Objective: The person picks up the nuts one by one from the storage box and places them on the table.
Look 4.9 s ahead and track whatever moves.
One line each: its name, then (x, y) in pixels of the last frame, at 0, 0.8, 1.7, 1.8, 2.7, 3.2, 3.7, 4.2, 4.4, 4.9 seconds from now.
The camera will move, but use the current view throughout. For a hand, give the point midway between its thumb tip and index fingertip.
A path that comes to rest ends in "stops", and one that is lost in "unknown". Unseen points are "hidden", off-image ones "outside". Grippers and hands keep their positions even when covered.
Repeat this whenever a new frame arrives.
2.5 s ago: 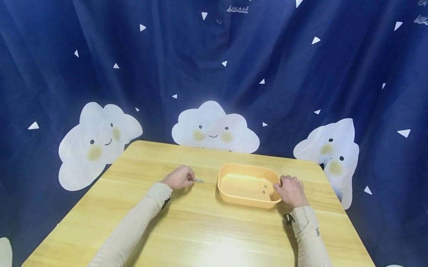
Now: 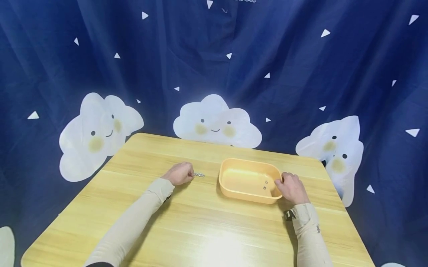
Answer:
left hand: (190, 180) (188, 180) (210, 168) (214, 169) (251, 177) (259, 183) (262, 188) (264, 190) stops

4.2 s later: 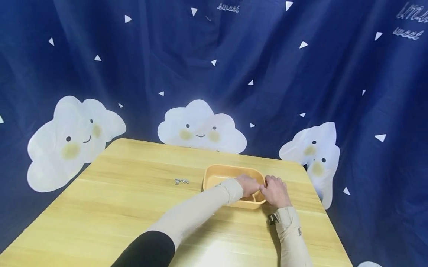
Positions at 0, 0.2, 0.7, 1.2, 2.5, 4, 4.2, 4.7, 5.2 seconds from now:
left hand: (248, 195) (250, 194) (250, 193) (247, 195) (231, 190) (205, 174) (201, 173) (188, 174) (182, 181)

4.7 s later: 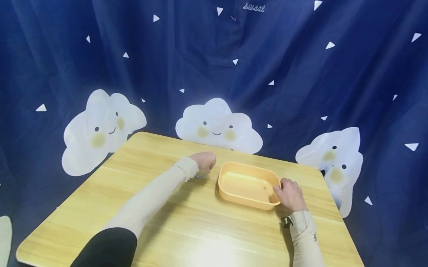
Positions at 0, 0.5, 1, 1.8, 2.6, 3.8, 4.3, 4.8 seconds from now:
left hand: (204, 170) (198, 176) (194, 178) (194, 180) (195, 178) (224, 171) (235, 177) (251, 182)

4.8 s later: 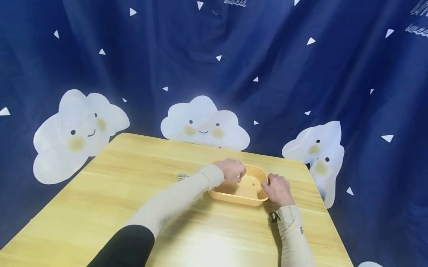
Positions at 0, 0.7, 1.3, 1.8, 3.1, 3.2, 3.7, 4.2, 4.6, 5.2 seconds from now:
left hand: (238, 180) (247, 182) (251, 186) (251, 188) (241, 189) (239, 187) (224, 179) (211, 173) (204, 169) (189, 175)

